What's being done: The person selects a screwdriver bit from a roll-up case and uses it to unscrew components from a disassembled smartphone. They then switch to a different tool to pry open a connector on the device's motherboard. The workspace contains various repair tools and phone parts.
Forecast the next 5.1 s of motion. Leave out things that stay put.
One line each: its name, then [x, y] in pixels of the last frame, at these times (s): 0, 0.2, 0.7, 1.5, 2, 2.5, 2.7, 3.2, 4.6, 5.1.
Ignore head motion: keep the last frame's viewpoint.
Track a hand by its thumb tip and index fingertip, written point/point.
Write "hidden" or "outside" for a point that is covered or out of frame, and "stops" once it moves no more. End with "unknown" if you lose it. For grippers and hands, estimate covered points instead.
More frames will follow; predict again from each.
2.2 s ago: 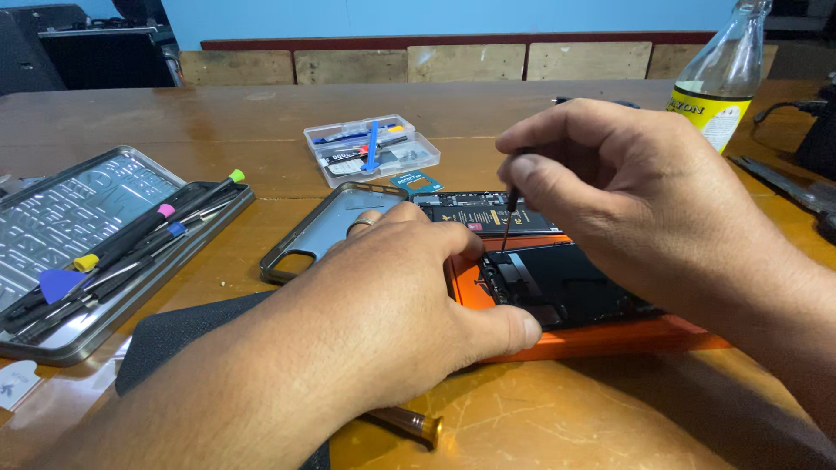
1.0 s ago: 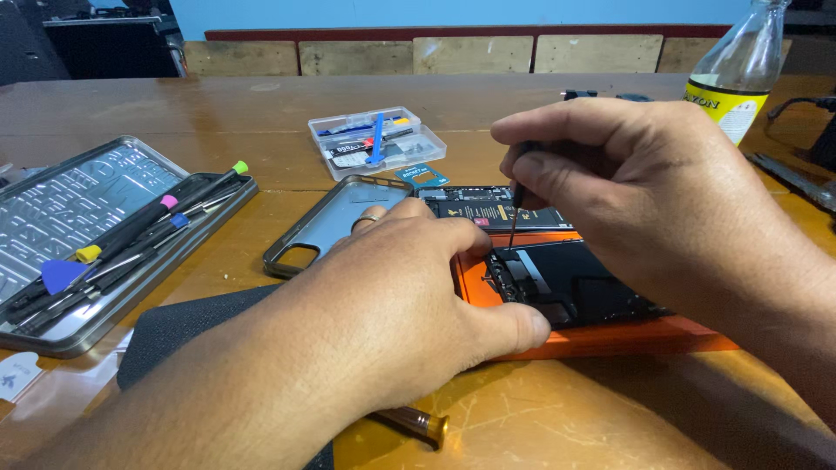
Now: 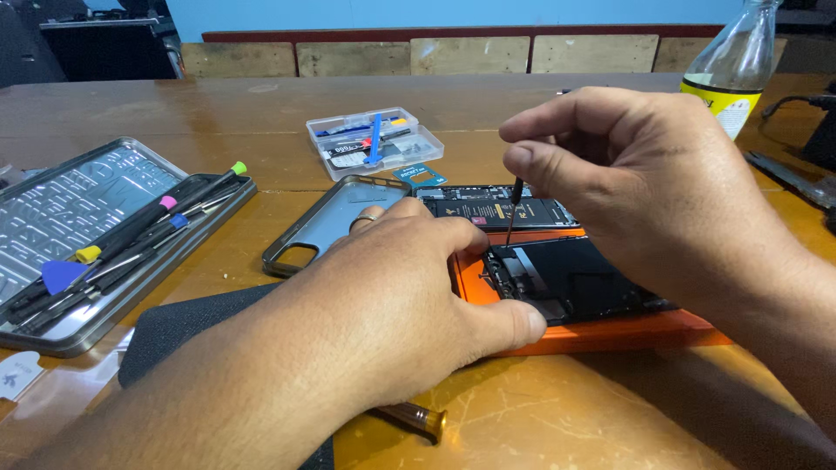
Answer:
small black screwdriver: [517, 192] [516, 192] [519, 192] [523, 187] [528, 183] [515, 182] [512, 191] [508, 195] stops
translucent gray phone case: [332, 222] [332, 222] [332, 222] [332, 222] [332, 222] [332, 222] [332, 222] [332, 222] [332, 222] [354, 223]
left hand: [548, 335]/[478, 273] [543, 339]/[475, 280] [547, 337]/[475, 285] [544, 334]/[478, 281] [547, 332]/[483, 275] [544, 332]/[474, 277] [542, 333]/[478, 271] [545, 335]/[478, 271] [519, 315]/[460, 273] [350, 265]/[326, 262]
right hand: [518, 155]/[515, 143] [519, 162]/[506, 146] [523, 157]/[507, 134] [530, 156]/[514, 133] [542, 149]/[524, 130] [531, 148]/[516, 124] [524, 160]/[509, 139] [517, 166]/[504, 146] [508, 175]/[494, 153] [513, 172]/[499, 153]

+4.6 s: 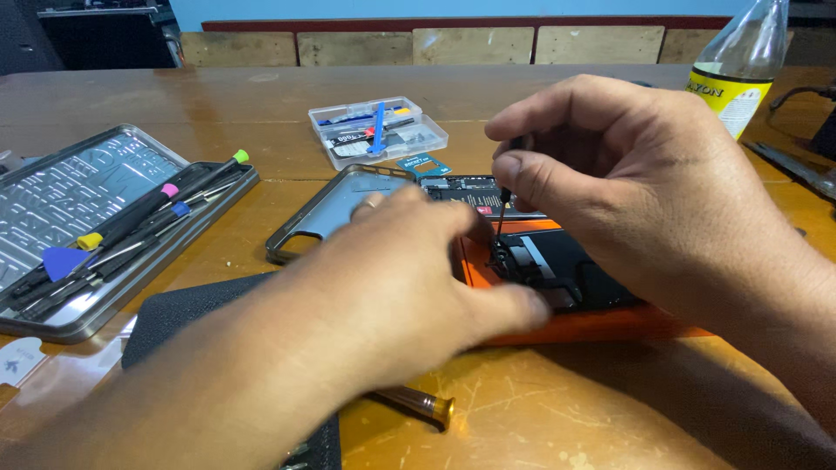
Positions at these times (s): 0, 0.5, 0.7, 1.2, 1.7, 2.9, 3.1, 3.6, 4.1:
translucent gray phone case: [336, 213] [355, 213] [351, 211] [352, 204] [346, 208] [311, 217] stops
left hand: [522, 307]/[462, 265] [351, 256]/[327, 253] [344, 258]/[317, 255] [363, 252]/[319, 250] [349, 271]/[314, 252] [497, 275]/[447, 250] [531, 308]/[468, 249] [547, 333]/[470, 259] [553, 337]/[473, 260]

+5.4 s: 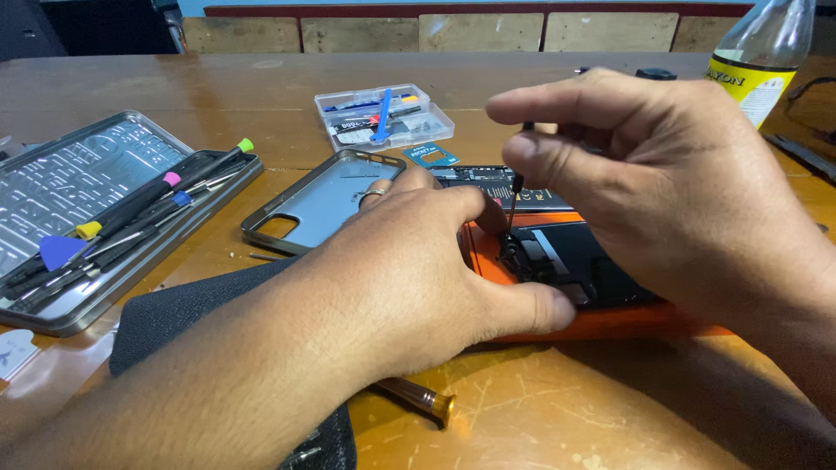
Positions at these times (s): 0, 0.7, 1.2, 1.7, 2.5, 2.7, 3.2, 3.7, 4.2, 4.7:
small black screwdriver: [517, 180] [516, 182] [524, 181] [553, 155] [574, 206] [574, 207] [565, 215] [562, 216] [566, 217] [574, 213]
left hand: [569, 330]/[486, 255] [567, 328]/[489, 255] [566, 332]/[496, 247] [568, 328]/[492, 227] [570, 322]/[499, 238] [574, 322]/[498, 237] [576, 325]/[499, 241] [580, 321]/[499, 234] stops
right hand: [528, 152]/[507, 118] [532, 151]/[510, 129] [535, 154]/[519, 130] [568, 114]/[550, 87] [601, 164]/[577, 143] [598, 168]/[574, 141] [584, 184]/[560, 153] [582, 187]/[562, 151] [590, 179]/[567, 153] [607, 183]/[579, 151]

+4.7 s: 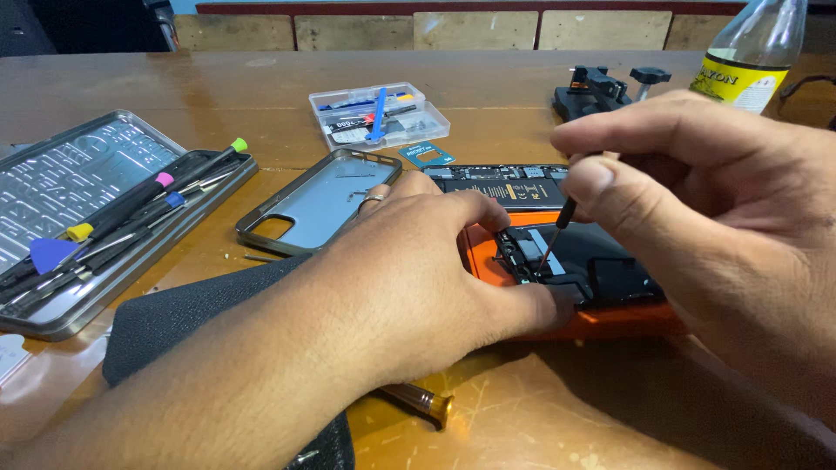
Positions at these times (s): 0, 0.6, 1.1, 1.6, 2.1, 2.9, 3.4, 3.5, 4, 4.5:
small black screwdriver: [566, 213] [561, 215] [565, 215] [569, 194] [562, 197] [556, 207] [562, 209] stops
left hand: [570, 323]/[487, 234] [567, 325]/[489, 235] [563, 323]/[489, 234] [573, 217]/[554, 216] [563, 218]/[551, 213] [548, 203]/[547, 200] [572, 212]/[558, 214] [572, 214]/[558, 215] [575, 227]/[551, 217] [579, 232]/[542, 222]
right hand: [598, 183]/[570, 152] [577, 182]/[556, 151] [584, 180]/[552, 152] [592, 166]/[569, 133] [583, 162]/[566, 160] [581, 168]/[561, 163] [595, 169]/[569, 168] [593, 171]/[567, 170] [589, 169]/[552, 177] [587, 172]/[554, 181]

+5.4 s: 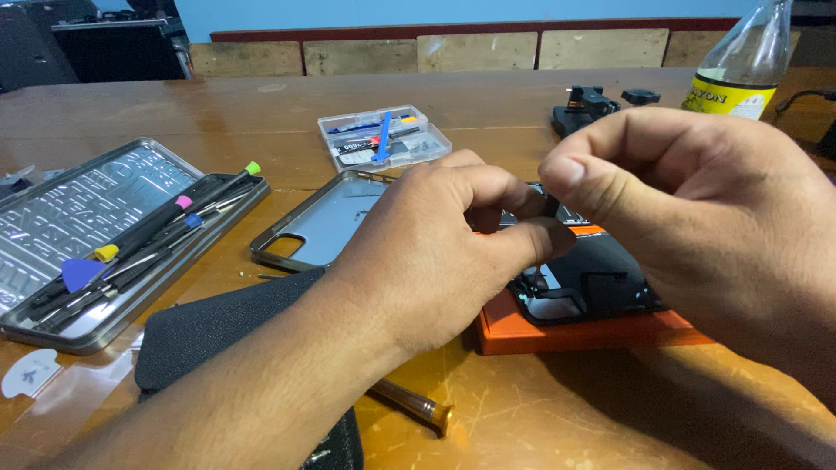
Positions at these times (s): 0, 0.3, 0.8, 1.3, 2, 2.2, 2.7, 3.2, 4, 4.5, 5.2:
small black screwdriver: [549, 213] [548, 212] [547, 214] [548, 220] [548, 219] [551, 218] [558, 214] [554, 217] [555, 216] [551, 217] [518, 197]
left hand: [564, 248]/[526, 233] [569, 250]/[535, 241] [553, 229]/[545, 228] [518, 217]/[513, 206] [485, 192]/[491, 200] [486, 196]/[492, 202] [489, 204]/[492, 205] [485, 206]/[489, 204] [487, 205]/[487, 205] [490, 207]/[489, 207] [496, 215]/[484, 221]
right hand: [569, 171]/[553, 184] [568, 176]/[546, 184] [571, 174]/[541, 192] [559, 184]/[534, 162] [574, 194]/[545, 159] [569, 189]/[549, 152] [580, 179]/[559, 146] [579, 184]/[554, 150] [580, 182]/[554, 151] [576, 190]/[549, 152] [561, 177]/[559, 159]

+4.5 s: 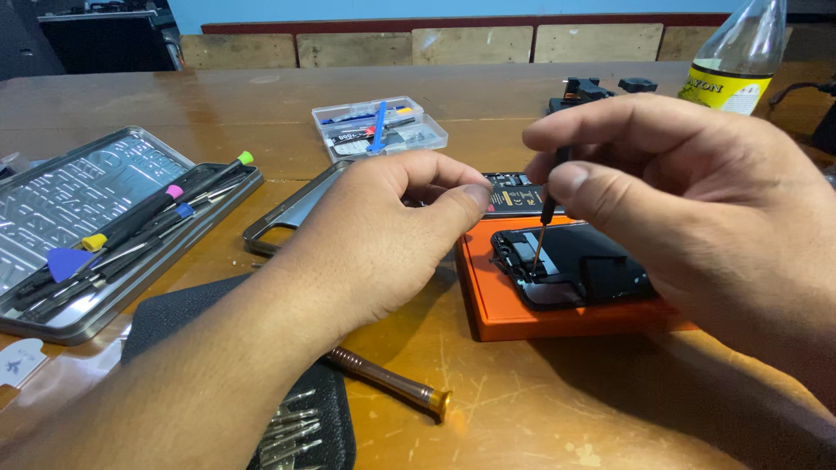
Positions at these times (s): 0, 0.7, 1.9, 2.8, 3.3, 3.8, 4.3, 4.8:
small black screwdriver: [549, 206] [515, 186] [265, 333] stops
copper screwdriver handle: [379, 376] [379, 376] [379, 376] [384, 379] [384, 377] [400, 381] [432, 348] [444, 320]
translucent gray phone case: [299, 208] [299, 208] [299, 208] [323, 208] [323, 203] [323, 206] [351, 190] [351, 190]
left hand: [486, 197]/[486, 198] [493, 204]/[481, 212] [243, 323]/[239, 282] [327, 259]/[263, 171] [314, 252]/[257, 163] [287, 224]/[268, 209] [335, 265]/[334, 250] [339, 257]/[330, 254]
right hand: [574, 178]/[546, 141] [559, 165]/[557, 147] [408, 438]/[401, 392] [398, 460]/[378, 381] [391, 466]/[374, 382] [436, 418]/[404, 375] [463, 378]/[425, 341] [467, 353]/[446, 319]

